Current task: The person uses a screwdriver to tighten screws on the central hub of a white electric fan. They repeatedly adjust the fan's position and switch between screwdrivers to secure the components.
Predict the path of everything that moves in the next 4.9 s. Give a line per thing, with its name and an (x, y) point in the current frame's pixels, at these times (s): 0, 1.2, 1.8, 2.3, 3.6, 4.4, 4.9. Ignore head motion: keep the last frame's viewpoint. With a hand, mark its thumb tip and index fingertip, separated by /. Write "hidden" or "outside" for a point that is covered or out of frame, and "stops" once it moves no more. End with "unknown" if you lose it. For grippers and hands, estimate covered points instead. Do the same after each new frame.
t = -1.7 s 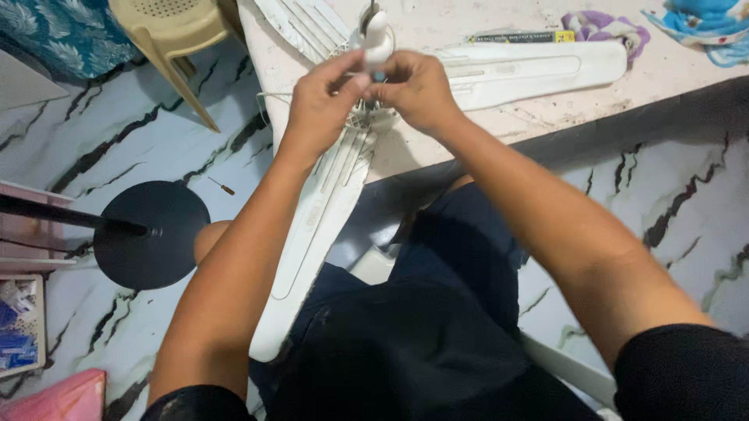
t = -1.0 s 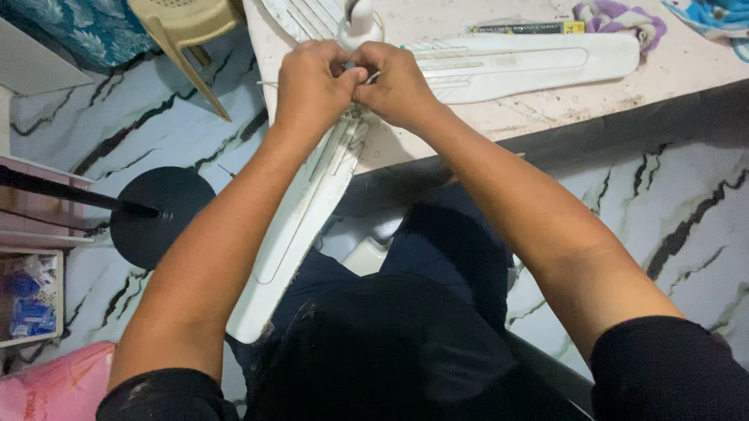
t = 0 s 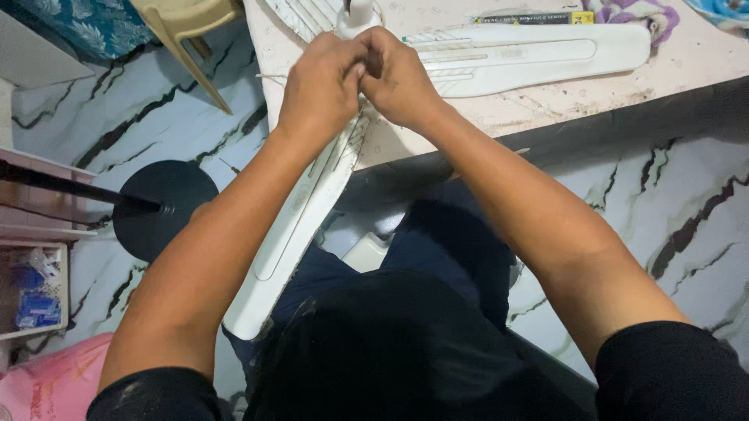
teal-handled screwdriver: hidden hidden hidden hidden (411, 74) (419, 85) (422, 87)
left hand: (365, 69)/(357, 52) (367, 77)/(368, 61) (365, 72)/(369, 61) (371, 76)/(369, 64) (353, 99)/(345, 101) stops
right hand: (359, 70)/(355, 47) (360, 78)/(358, 29) (366, 75)/(361, 27) (367, 81)/(360, 25) (441, 64)/(450, 45) (457, 83)/(467, 69) (460, 83)/(469, 69)

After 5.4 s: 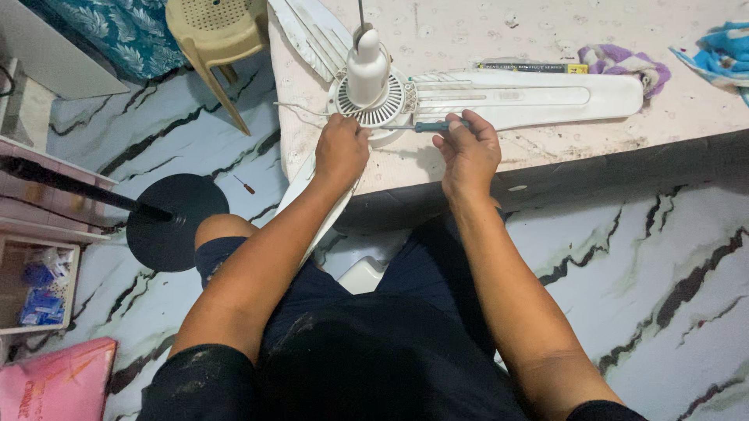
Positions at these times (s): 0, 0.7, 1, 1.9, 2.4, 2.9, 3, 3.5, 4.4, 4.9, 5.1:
teal-handled screwdriver: (421, 126) (412, 129) (412, 129) (403, 134) (413, 133) (425, 127) (434, 114) (479, 58) (412, 125) (393, 133) (388, 130)
left hand: (367, 133)/(358, 133) (370, 133)/(360, 134) (367, 133)/(359, 134) (369, 132)/(358, 137) (369, 129)/(359, 130) (408, 112)/(400, 111) (423, 102)/(416, 100) (444, 42)/(440, 37) (336, 138)/(336, 133) (340, 146)/(354, 135) (342, 150)/(355, 143)
right hand: (456, 125)/(465, 113) (439, 123)/(448, 112) (439, 123)/(450, 112) (425, 122)/(430, 108) (438, 120)/(444, 107) (447, 106)/(455, 93) (459, 94)/(468, 83) (510, 41)/(518, 35) (442, 111)/(451, 98) (413, 118)/(419, 103) (407, 117)/(413, 102)

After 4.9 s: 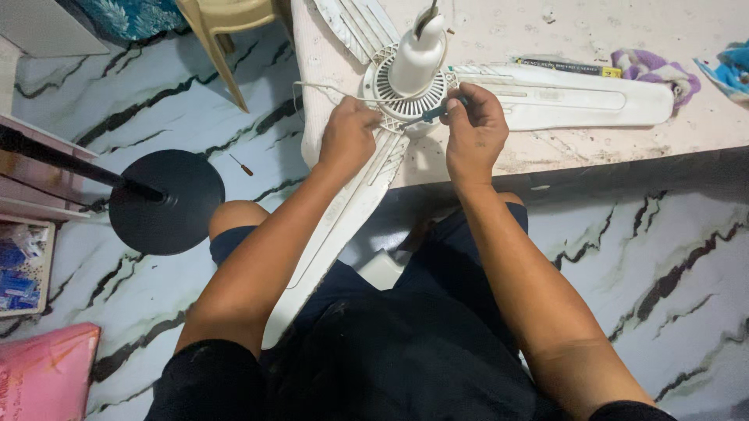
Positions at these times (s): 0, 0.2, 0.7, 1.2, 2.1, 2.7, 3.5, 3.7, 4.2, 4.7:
teal-handled screwdriver: (428, 115) (425, 111) (425, 96) (405, 94) hidden hidden hidden hidden hidden hidden
left hand: (363, 124)/(378, 112) (365, 128)/(379, 122) (373, 126)/(368, 95) (379, 129)/(375, 102) (369, 119)/(367, 97) (397, 130)/(376, 96) (402, 133)/(398, 126) (404, 139)/(393, 123) (400, 144)/(389, 131) (397, 127)/(381, 100)
right hand: (453, 101)/(461, 85) (448, 99)/(455, 83) (430, 89)/(445, 74) (414, 87)/(424, 76) (382, 85)/(386, 73) (379, 90)/(397, 98) (384, 110)/(395, 101) (387, 114)/(399, 105) (400, 116)/(406, 103) (397, 116)/(406, 109)

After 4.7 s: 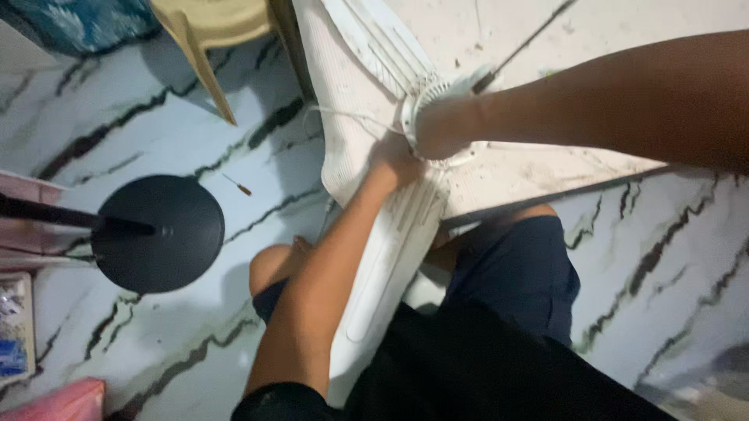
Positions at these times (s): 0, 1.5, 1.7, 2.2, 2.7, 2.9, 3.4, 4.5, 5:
left hand: (428, 156)/(405, 126) (433, 151)/(413, 131) (434, 156)/(415, 131) (441, 157)/(413, 121) (435, 159)/(418, 148) (438, 160)/(422, 144) (441, 157)/(422, 136) (438, 153)/(421, 134) (442, 155)/(429, 150)
right hand: (442, 154)/(447, 144) (459, 140)/(461, 138) (460, 136)/(460, 136) (453, 148)/(460, 145) (452, 154)/(460, 153) (460, 150)/(466, 150) (457, 147)/(461, 146) (448, 135)/(450, 133) (455, 132)/(454, 126)

